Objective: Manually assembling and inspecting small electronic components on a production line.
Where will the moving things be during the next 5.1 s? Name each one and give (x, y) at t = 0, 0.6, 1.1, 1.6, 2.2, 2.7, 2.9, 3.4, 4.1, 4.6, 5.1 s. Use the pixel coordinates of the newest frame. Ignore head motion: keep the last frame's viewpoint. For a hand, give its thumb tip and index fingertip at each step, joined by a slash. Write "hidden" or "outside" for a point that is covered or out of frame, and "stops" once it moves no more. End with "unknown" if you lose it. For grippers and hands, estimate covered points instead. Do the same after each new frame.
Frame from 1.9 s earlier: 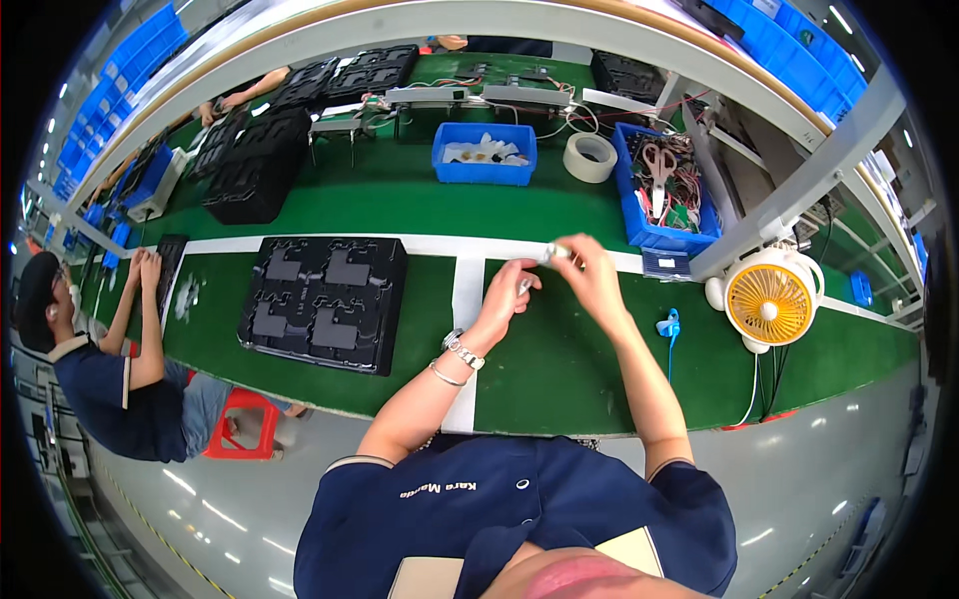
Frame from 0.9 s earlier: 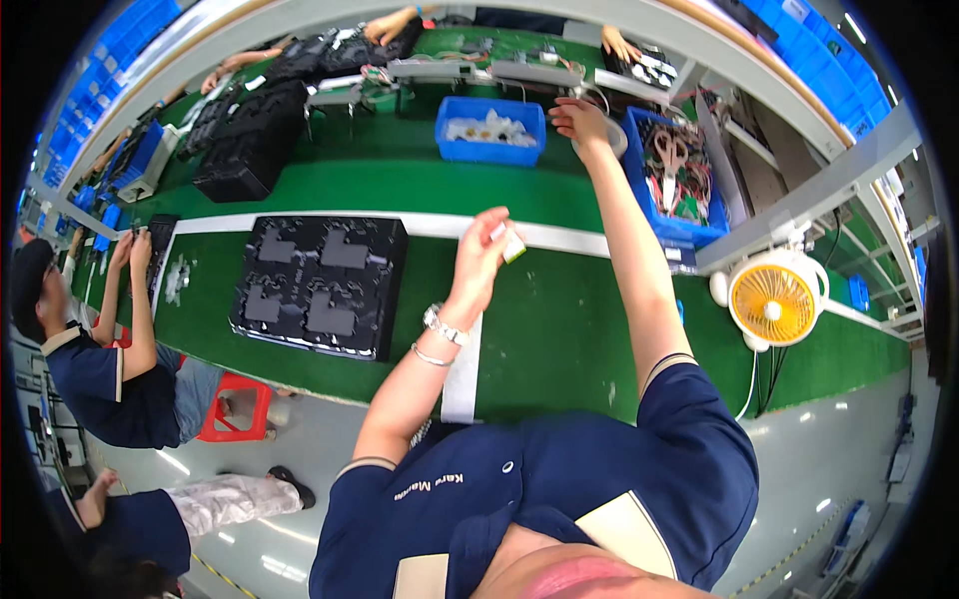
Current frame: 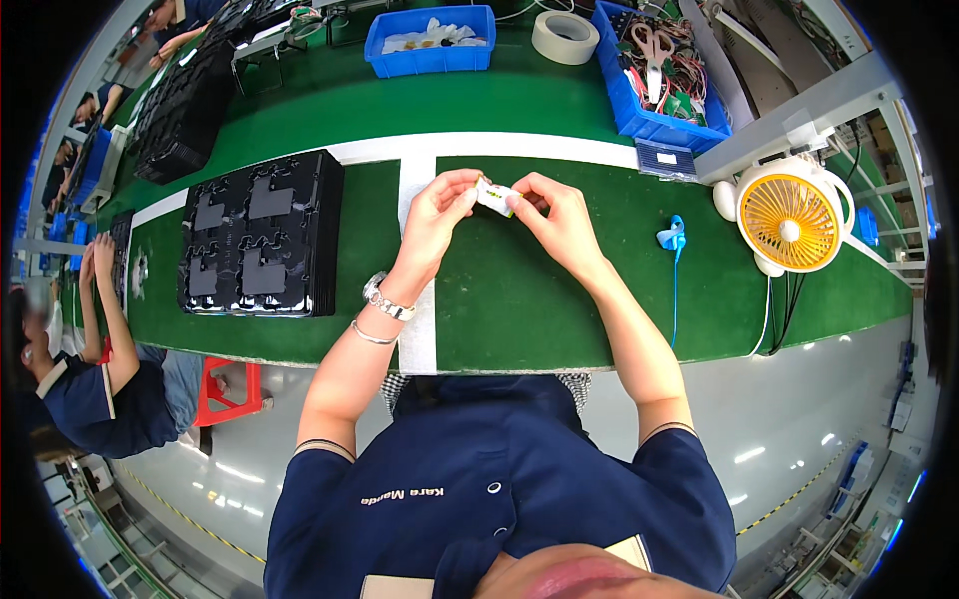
white and green candy wrapper: (494, 196) (507, 194) (500, 190) (495, 202) (508, 216) (512, 221) (513, 223) (508, 225) (497, 209) (500, 229) (499, 233)
left hand: (474, 190)/(479, 176) (485, 199)/(487, 193) (484, 200)/(489, 204) (484, 203)/(491, 210) (481, 200)/(486, 207) (484, 208)/(484, 215) (487, 210)/(485, 223) (489, 209)/(488, 225) (491, 215)/(493, 216) stops
right hand: (508, 200)/(514, 199) (520, 191)/(519, 196) (512, 208)/(514, 185) (501, 219)/(501, 193) (512, 201)/(500, 202) (512, 202)/(499, 206) (511, 204)/(498, 210) (502, 214)/(499, 213) (503, 217)/(511, 203) (508, 225)/(518, 221) (513, 231)/(522, 231)

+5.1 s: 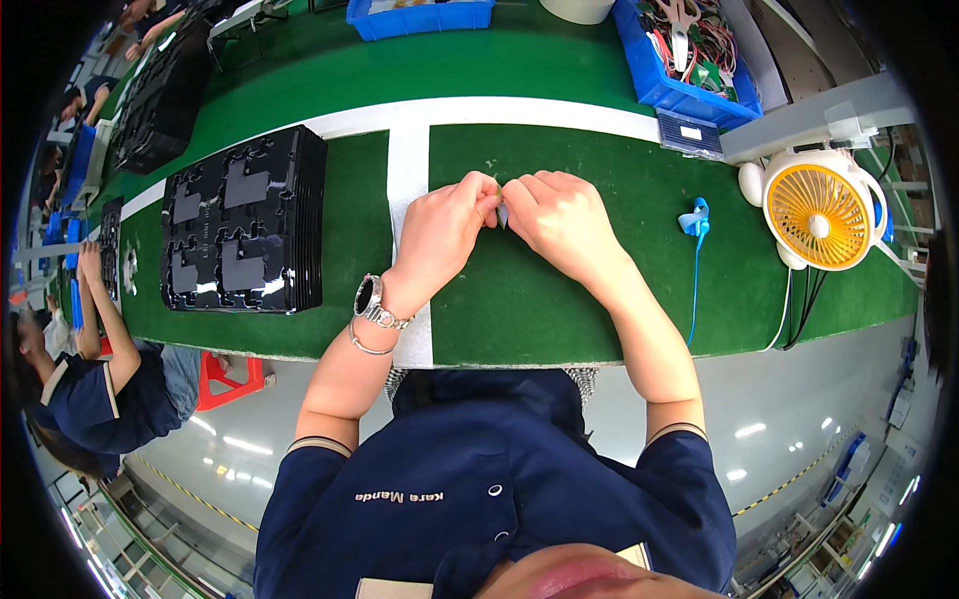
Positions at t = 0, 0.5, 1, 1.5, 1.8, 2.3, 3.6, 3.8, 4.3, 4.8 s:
white and green candy wrapper: (501, 211) (507, 197) (499, 192) (498, 212) (498, 226) (497, 205) (495, 187) (499, 190) (500, 183) (515, 200)
round pale yellow candy: hidden hidden hidden hidden hidden hidden hidden hidden (503, 193) (512, 209)
left hand: (494, 198)/(490, 198) (498, 201)/(490, 199) (497, 207)/(484, 206) (498, 212)/(481, 217) (496, 204)/(481, 227) (481, 194)/(489, 200) (484, 181)/(499, 184) (499, 191)/(506, 185) (510, 201)/(506, 185) (506, 218)/(512, 189)
right hand: (517, 209)/(528, 210) (514, 195)/(532, 193) (513, 211)/(525, 207) (513, 218)/(532, 221) (511, 218)/(515, 222) (516, 190)/(512, 204) (527, 165)/(517, 171) (512, 179)/(519, 179) (517, 177)/(527, 177) (528, 182)/(521, 196)

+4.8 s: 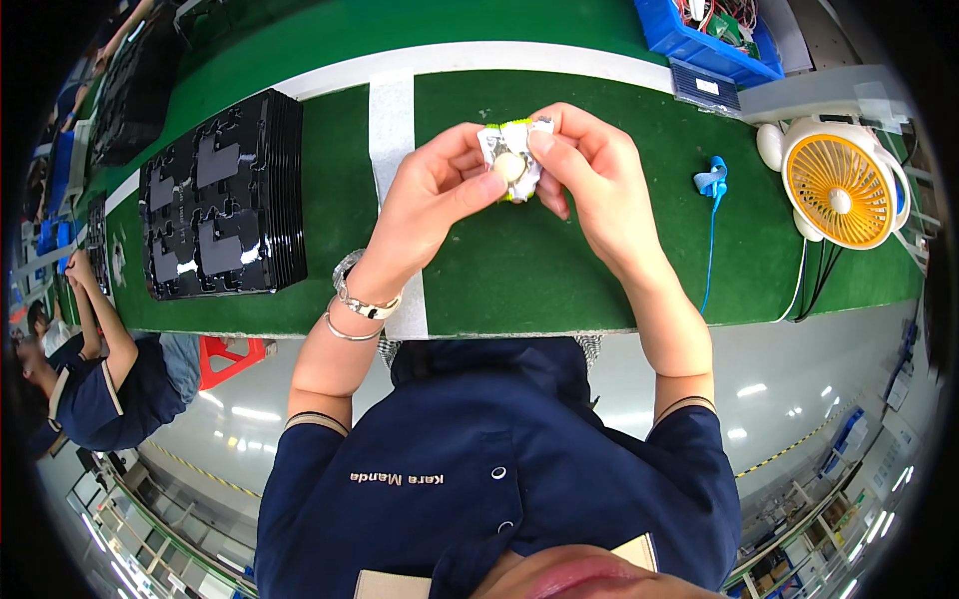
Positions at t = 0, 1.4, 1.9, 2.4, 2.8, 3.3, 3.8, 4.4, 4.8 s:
white and green candy wrapper: (512, 156) outside (418, 143) (429, 126) (428, 128) (425, 119) (444, 109) (438, 113) (432, 111)
left hand: (502, 176)/(509, 143) outside (413, 172)/(398, 119) (362, 115)/(409, 99) (390, 112)/(392, 109) (394, 116)/(390, 114) (388, 114)/(371, 66) (387, 112)/(370, 71) (373, 111)/(363, 73)
right hand: (527, 135)/(519, 151) outside/(533, 578) (456, 206)/(448, 164) (464, 129)/(472, 133) (464, 128)/(479, 122) (468, 80)/(448, 96) (467, 110)/(450, 71) (464, 111)/(478, 119) (467, 110)/(482, 121)

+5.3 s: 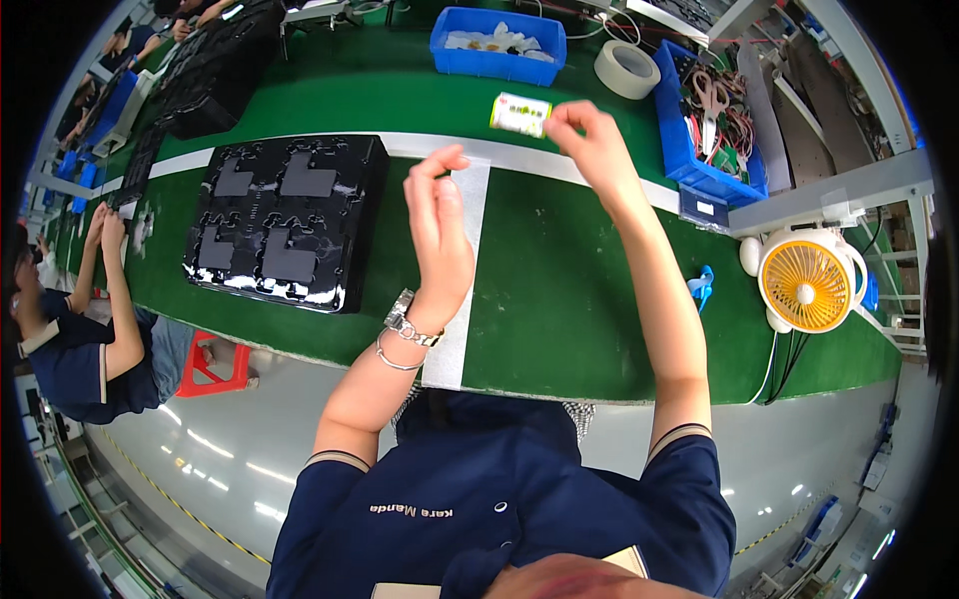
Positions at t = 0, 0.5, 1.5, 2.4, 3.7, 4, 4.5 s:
left hand: (446, 181)/(458, 151) (469, 181)/(472, 155) (523, 208)/(523, 191) (466, 38)/(463, 32) (556, 133)/(543, 90) (550, 136)/(540, 102) (552, 134)/(540, 100)
right hand: (542, 124)/(547, 128) (689, 70)/(750, 46) (828, 432)/(856, 417) (856, 414)/(817, 412) (834, 421)/(803, 433) (836, 461)/(810, 474) (824, 517)/(799, 530)

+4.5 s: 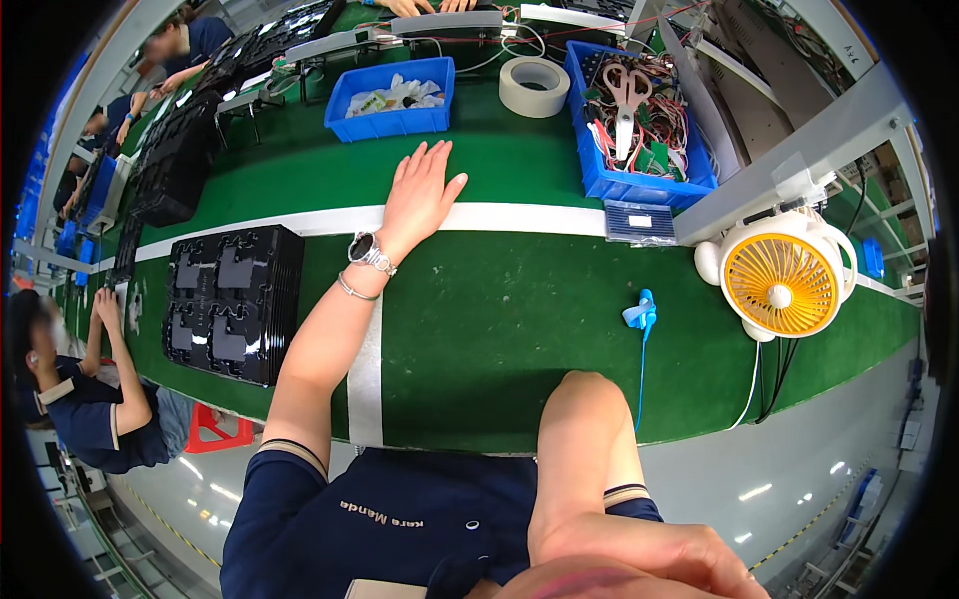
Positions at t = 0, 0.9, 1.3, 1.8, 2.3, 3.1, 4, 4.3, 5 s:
stack of black plastic battery trays: (596, 6) (596, 6) (596, 6) (596, 6) (596, 6) (596, 6) (596, 6) (596, 6) (416, 71)
right hand: outside outside outside/(705, 590) outside outside outside outside outside (504, 72)/(514, 92)

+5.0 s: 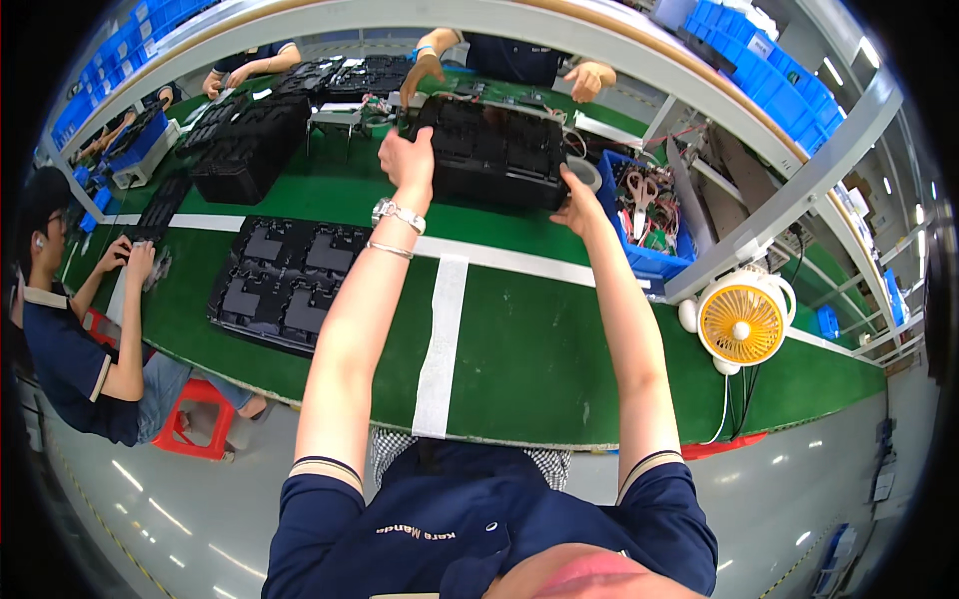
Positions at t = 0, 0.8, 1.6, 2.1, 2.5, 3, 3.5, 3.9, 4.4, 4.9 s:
stack of black plastic battery trays: (490, 150) (492, 164) (536, 346) stops
dark gray L-shaped battery: hidden (458, 110) (501, 308) (507, 311) (486, 274) (486, 294) stops
left hand: (429, 133)/(398, 136) (405, 164)/(412, 174) (444, 372)/(431, 367) (497, 288)/(492, 276) (497, 274)/(486, 257) (502, 295)/(488, 283) (503, 306)/(485, 295) (505, 307)/(489, 298) (499, 298)/(488, 280) (499, 295)/(490, 283)
right hand: (559, 167)/(554, 184) (582, 214)/(566, 204) (632, 390)/(637, 386) (525, 326)/(535, 305) (508, 284)/(518, 280) (508, 288)/(506, 284) (511, 295)/(515, 293) (512, 299)/(516, 297) (505, 293)/(506, 296) (505, 291)/(505, 294)

